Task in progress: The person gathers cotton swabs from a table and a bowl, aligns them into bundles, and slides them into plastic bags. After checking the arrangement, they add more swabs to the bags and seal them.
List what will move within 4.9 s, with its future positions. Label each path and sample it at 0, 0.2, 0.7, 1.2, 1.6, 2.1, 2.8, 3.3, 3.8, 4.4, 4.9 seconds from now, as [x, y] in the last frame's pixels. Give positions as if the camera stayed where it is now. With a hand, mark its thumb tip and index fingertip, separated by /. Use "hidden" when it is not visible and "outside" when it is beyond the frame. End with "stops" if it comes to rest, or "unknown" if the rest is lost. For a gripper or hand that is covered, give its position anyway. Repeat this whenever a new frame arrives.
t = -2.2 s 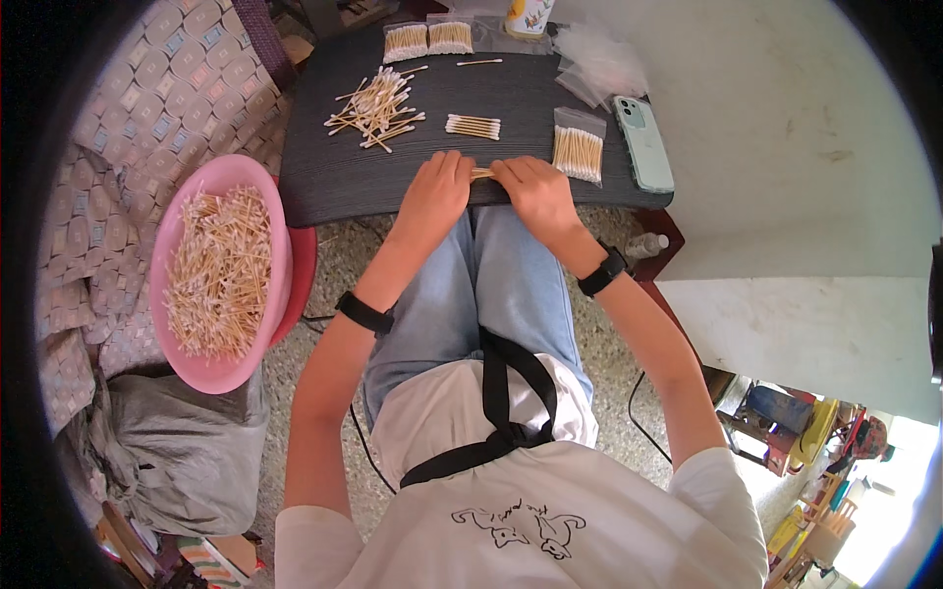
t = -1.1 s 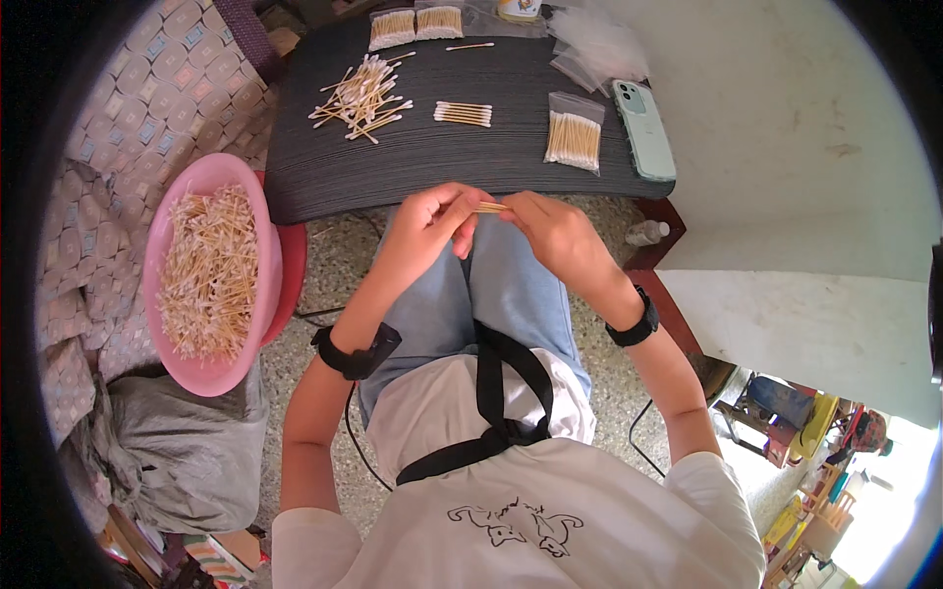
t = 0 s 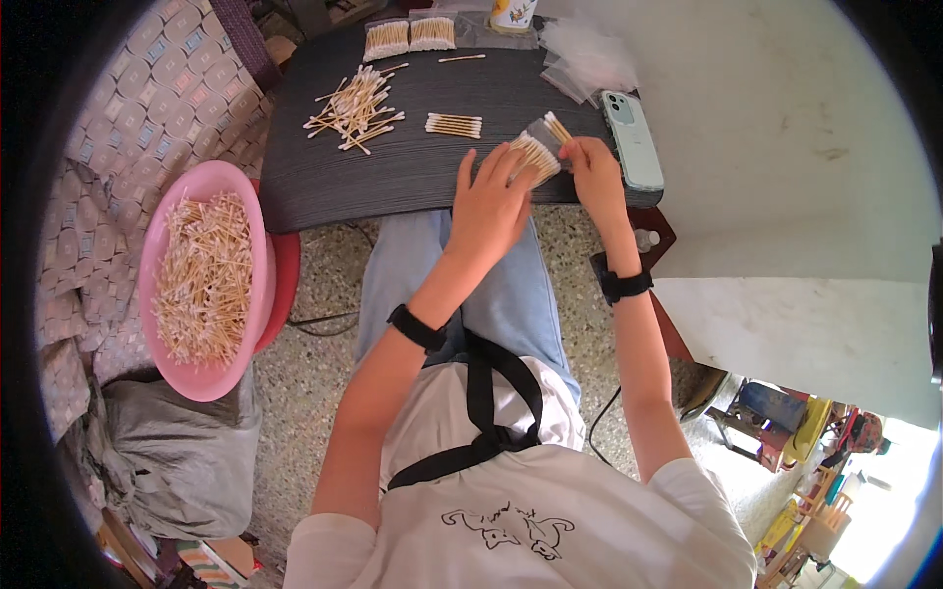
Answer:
small bundle of cotton swabs: [561, 134] [541, 163] [552, 191] [548, 197] [542, 198] [533, 200] [523, 195] [516, 187] [511, 183] hidden hidden
clear zip bag of cotton swabs: [535, 153] [492, 173] [489, 170] [489, 171] [486, 171] [482, 171] [481, 173] [481, 175] [478, 174] [471, 172] [470, 174]
left hand: [526, 197]/[534, 167] [464, 197]/[483, 176] [529, 199]/[512, 187] [527, 203]/[513, 192] [519, 192]/[506, 191] [517, 188]/[505, 186] [512, 186]/[504, 177] [519, 199]/[499, 158] [510, 187]/[500, 175] [511, 192]/[509, 170] [509, 200]/[506, 190]
right hand: [573, 144]/[567, 151] [550, 174]/[539, 188] [560, 202]/[550, 215] [557, 207]/[545, 222] [552, 210]/[541, 230] [545, 210]/[535, 229] [530, 195]/[523, 219] [531, 197]/[522, 218] [526, 186]/[520, 209] [511, 174]/[511, 184] [513, 178]/[510, 181]

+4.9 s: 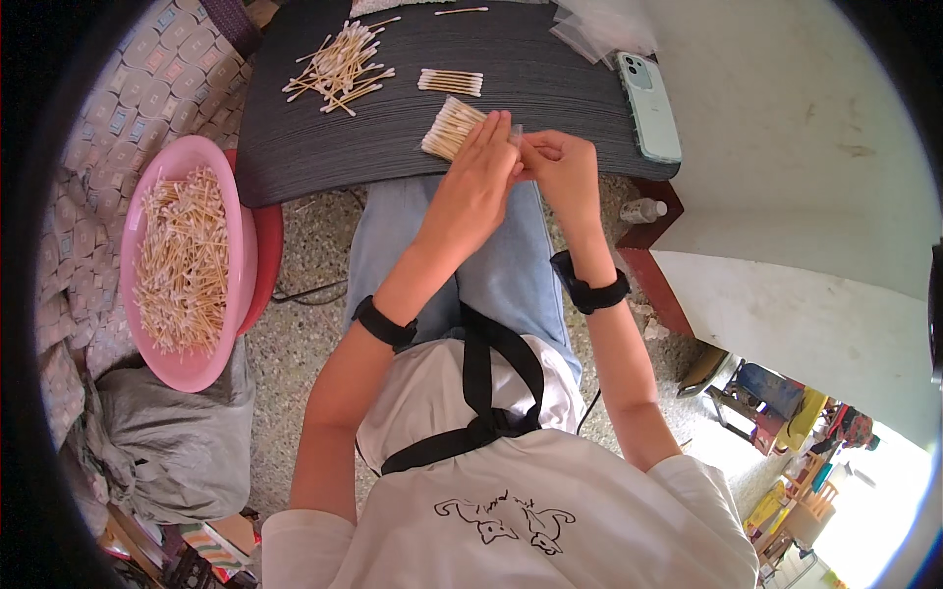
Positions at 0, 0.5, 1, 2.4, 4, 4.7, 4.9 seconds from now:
clear zip bag of cotton swabs: [469, 135] [465, 135] [479, 142] [492, 145] [503, 207] [509, 217] [502, 214]
left hand: [512, 165]/[509, 154] [505, 158]/[504, 150] [512, 167]/[490, 121] [501, 154]/[489, 107] [519, 219]/[518, 170] [499, 194]/[530, 187] [484, 179]/[528, 187]
right hand: [516, 140]/[512, 143] [514, 149]/[509, 131] [521, 138]/[511, 127] [532, 155]/[528, 153] [515, 205]/[514, 171] [523, 186]/[506, 173] [525, 187]/[514, 173]

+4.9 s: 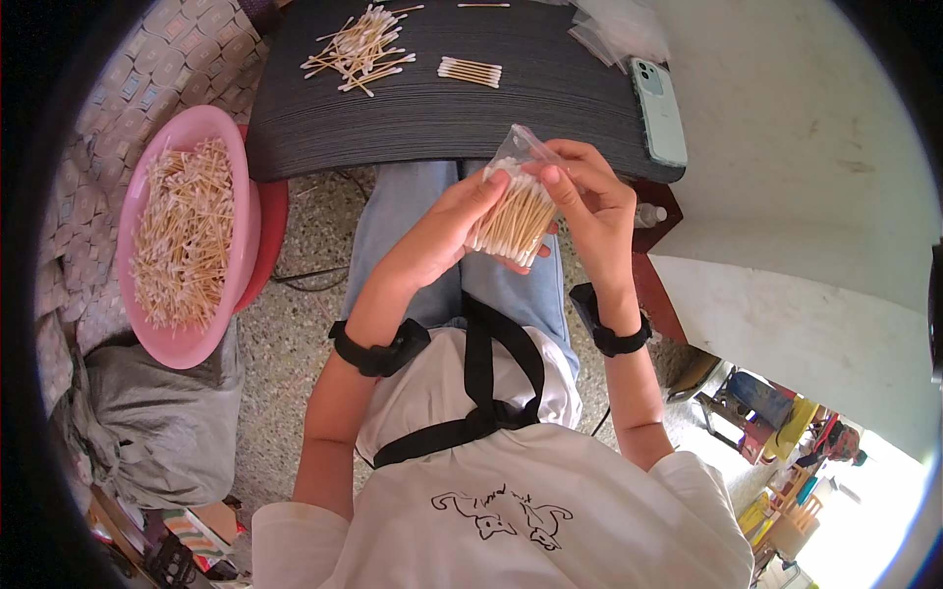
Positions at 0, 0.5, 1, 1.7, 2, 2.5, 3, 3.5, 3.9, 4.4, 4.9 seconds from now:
clear zip bag of cotton swabs: [516, 202] [518, 210] [521, 217] [522, 215] [526, 213] [524, 218] [524, 215] [523, 188] [503, 192] [532, 145] [565, 124]
left hand: [503, 166]/[540, 179] [484, 158]/[540, 194] [499, 177]/[534, 196] [497, 203]/[501, 181] [506, 200]/[508, 169] [503, 216]/[495, 161] [501, 194]/[500, 164] [499, 174]/[519, 167] [480, 164]/[497, 158] [508, 132]/[519, 121] [556, 107]/[568, 101]
right hand: [541, 177]/[531, 163] [528, 193]/[525, 174] [522, 195]/[518, 176] [522, 203]/[522, 178] [511, 204]/[514, 173] [515, 197]/[510, 178] [523, 196]/[520, 175] [535, 173]/[535, 142] [516, 175]/[504, 148] [544, 138]/[537, 109] [569, 115]/[573, 95]

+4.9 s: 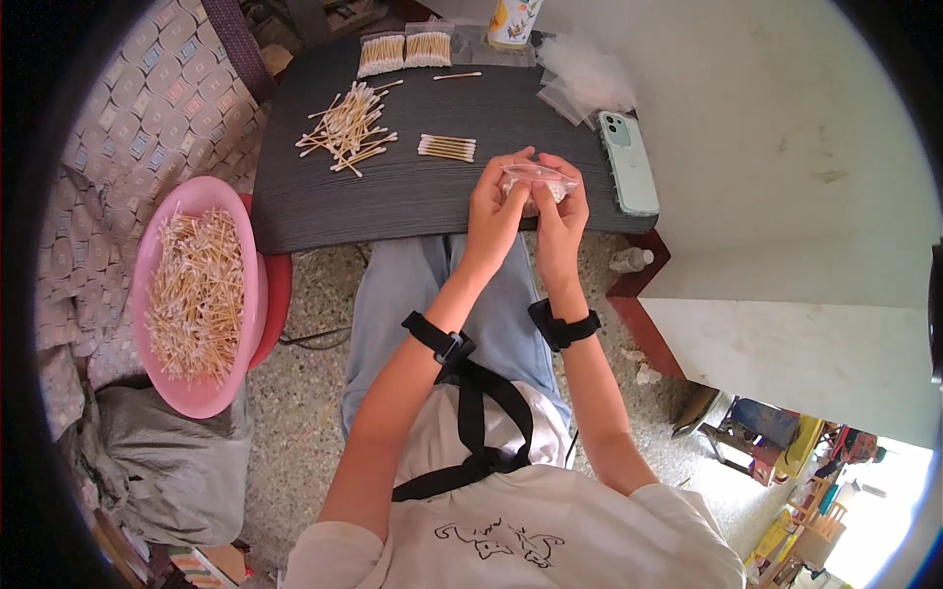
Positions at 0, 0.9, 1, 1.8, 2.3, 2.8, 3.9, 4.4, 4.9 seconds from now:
clear zip bag of cotton swabs: [535, 188] [521, 198] [520, 199] [477, 197] [429, 199] stops
small bundle of cotton swabs: [446, 147] [446, 147] [446, 147] [446, 147] [446, 147] [442, 146] [462, 183] [435, 252] [449, 269]
left hand: [525, 173]/[536, 165] [495, 171]/[511, 184] [494, 175]/[512, 187] [482, 213]/[458, 174] [416, 200]/[383, 171] [412, 203]/[383, 175] [432, 193]/[415, 160] [446, 217]/[441, 210] [439, 253]/[445, 246]
right hand: [538, 179]/[541, 158] [544, 169]/[534, 173] [548, 169]/[535, 174] [523, 192]/[520, 198] [472, 172]/[476, 149] [455, 152]/[458, 148] [473, 195]/[465, 197] [445, 250]/[434, 261] [466, 262]/[458, 253]

